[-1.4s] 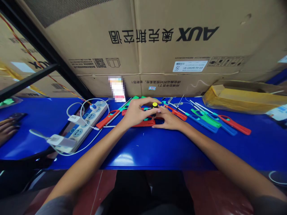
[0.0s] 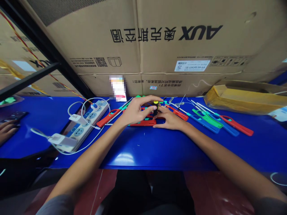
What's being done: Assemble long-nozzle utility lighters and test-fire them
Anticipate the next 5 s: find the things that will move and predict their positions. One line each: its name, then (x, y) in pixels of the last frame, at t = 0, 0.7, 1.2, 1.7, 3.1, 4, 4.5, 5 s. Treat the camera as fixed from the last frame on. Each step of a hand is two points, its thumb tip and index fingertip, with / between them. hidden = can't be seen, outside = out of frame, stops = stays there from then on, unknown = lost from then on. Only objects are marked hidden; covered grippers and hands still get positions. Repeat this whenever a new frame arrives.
black and yellow screwdriver: (156, 109) (155, 109) (158, 108) (159, 108) (154, 110) (138, 98) (140, 110) (141, 122)
red long-nozzle lighter: (143, 123) (143, 124) (144, 124) (146, 124) (143, 123) (141, 123) (148, 116) (153, 111)
red lighter casing half: hidden hidden hidden hidden hidden (149, 112) (163, 120) (159, 128)
left hand: (157, 107)/(163, 102) (157, 108)/(161, 103) (160, 110)/(164, 106) (164, 110)/(163, 104) (156, 110)/(164, 107) (140, 96)/(137, 95) (145, 111)/(148, 107) (146, 111)/(150, 111)
right hand: (153, 127)/(153, 122) (153, 127)/(153, 122) (154, 127)/(153, 121) (154, 127)/(152, 121) (154, 127)/(152, 122) (151, 128)/(150, 120) (157, 113)/(157, 117) (160, 116)/(152, 111)

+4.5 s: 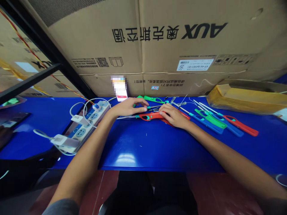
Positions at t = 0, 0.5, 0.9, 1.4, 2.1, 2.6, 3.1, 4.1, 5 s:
black and yellow screwdriver: (142, 110) (144, 122) stops
red long-nozzle lighter: (150, 116) (156, 112) (155, 111) (156, 112) (156, 112) (155, 112) (155, 111) (155, 111) (158, 110)
red lighter casing half: (165, 121) (161, 128) stops
left hand: (147, 111)/(150, 107) (148, 112)/(152, 111) (150, 112)/(157, 110) (149, 110)/(154, 110) (149, 110)/(155, 111) (148, 110)/(154, 110) (154, 115)/(154, 113) (155, 113)/(154, 112) (155, 111)/(156, 109)
right hand: (159, 113)/(159, 117) (162, 116)/(154, 111) (158, 119)/(155, 115) (159, 121)/(156, 115) (158, 122)/(156, 116) (159, 118)/(159, 112) (159, 114)/(159, 113) (162, 112)/(159, 111) (162, 113)/(156, 109)

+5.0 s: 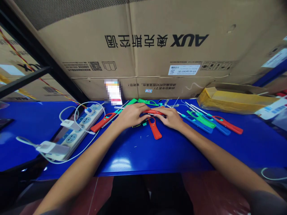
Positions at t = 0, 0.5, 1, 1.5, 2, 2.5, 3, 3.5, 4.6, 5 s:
red long-nozzle lighter: (152, 112) (152, 112) (152, 111) (150, 115) (150, 116) (150, 118) (153, 116) (152, 116) (151, 114) (151, 112)
left hand: (149, 114)/(150, 112) (149, 113)/(149, 112) (146, 114)/(144, 111) (147, 115)/(149, 111) (149, 116)/(150, 113) (148, 119)/(150, 114) (151, 118)/(150, 117) (149, 117)/(152, 115) (144, 111)/(143, 111) (146, 113)/(145, 111)
right hand: (155, 115)/(150, 111) (154, 114)/(154, 111) (155, 112)/(158, 110) (153, 121)/(149, 117) (152, 120)/(153, 114) (150, 121)/(150, 117) (153, 120)/(156, 118) (152, 120)/(149, 114) (155, 116)/(151, 114) (154, 115)/(153, 113)

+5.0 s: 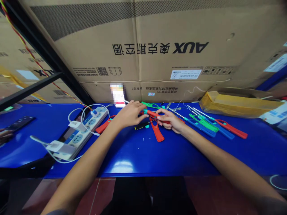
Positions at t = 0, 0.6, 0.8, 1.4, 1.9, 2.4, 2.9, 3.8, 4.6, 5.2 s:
red long-nozzle lighter: (153, 115) (152, 118) (153, 117) (152, 118) (152, 118) (154, 118) (156, 118) (155, 118) (156, 113) (156, 110)
left hand: (149, 115)/(147, 113) (149, 118)/(151, 115) (149, 118)/(150, 117) (147, 118)/(148, 119) (148, 118)/(148, 120) (146, 117)/(149, 116) (147, 117)/(149, 117) (146, 116)/(148, 117) (147, 113)/(147, 112) (142, 108)/(142, 110)
right hand: (156, 117)/(156, 115) (154, 120)/(151, 117) (155, 119)/(151, 118) (153, 121)/(152, 121) (153, 122)/(153, 122) (159, 112)/(155, 117) (162, 119)/(153, 118) (157, 118)/(154, 118) (159, 118)/(156, 112) (160, 113)/(158, 110)

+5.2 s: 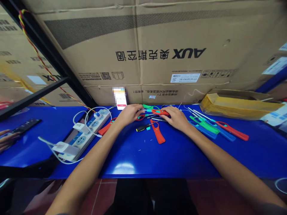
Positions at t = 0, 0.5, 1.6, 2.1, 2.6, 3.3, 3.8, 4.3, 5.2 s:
red long-nozzle lighter: (157, 112) (156, 113) (153, 111) (157, 116) (158, 116) (149, 113) (154, 111) stops
red lighter casing half: (158, 134) (158, 134) (158, 134) (158, 134) (158, 134) (158, 134) (158, 134) (158, 134) (159, 127)
left hand: (144, 111)/(143, 112) (144, 113)/(144, 115) (138, 113)/(135, 119) (136, 107)/(136, 111) (151, 121)/(150, 118) (140, 113)/(142, 110) (144, 111)/(145, 110) (152, 119)/(153, 119) (155, 124)/(157, 119)
right hand: (161, 115)/(159, 112) (161, 116)/(159, 114) (164, 112)/(161, 106) (167, 110)/(164, 102) (163, 116)/(158, 115) (164, 114)/(160, 112) (173, 108)/(171, 107) (172, 112)/(170, 110) (186, 112)/(185, 111)

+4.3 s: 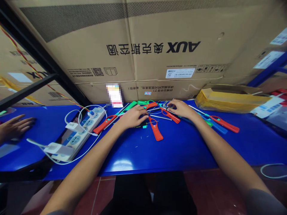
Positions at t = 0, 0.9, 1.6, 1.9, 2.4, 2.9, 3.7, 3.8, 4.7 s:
red lighter casing half: (156, 131) (155, 124) stops
blue long-nozzle lighter: (198, 126) (198, 126) (197, 124) (197, 121) (176, 119) (160, 114) (156, 120) stops
left hand: (148, 117)/(149, 117) (151, 122)/(153, 116) (149, 117)/(149, 115) (149, 116)/(149, 115) (150, 113)/(150, 106) (139, 108)/(140, 109) (151, 121)/(150, 119) (152, 121)/(150, 120) (154, 122)/(153, 119)
right hand: (168, 109)/(166, 107) (182, 108)/(180, 107) (182, 121)/(184, 118) (184, 119)/(185, 118) (165, 116)/(163, 118) (164, 112)/(159, 113) (153, 115)/(152, 118) stops

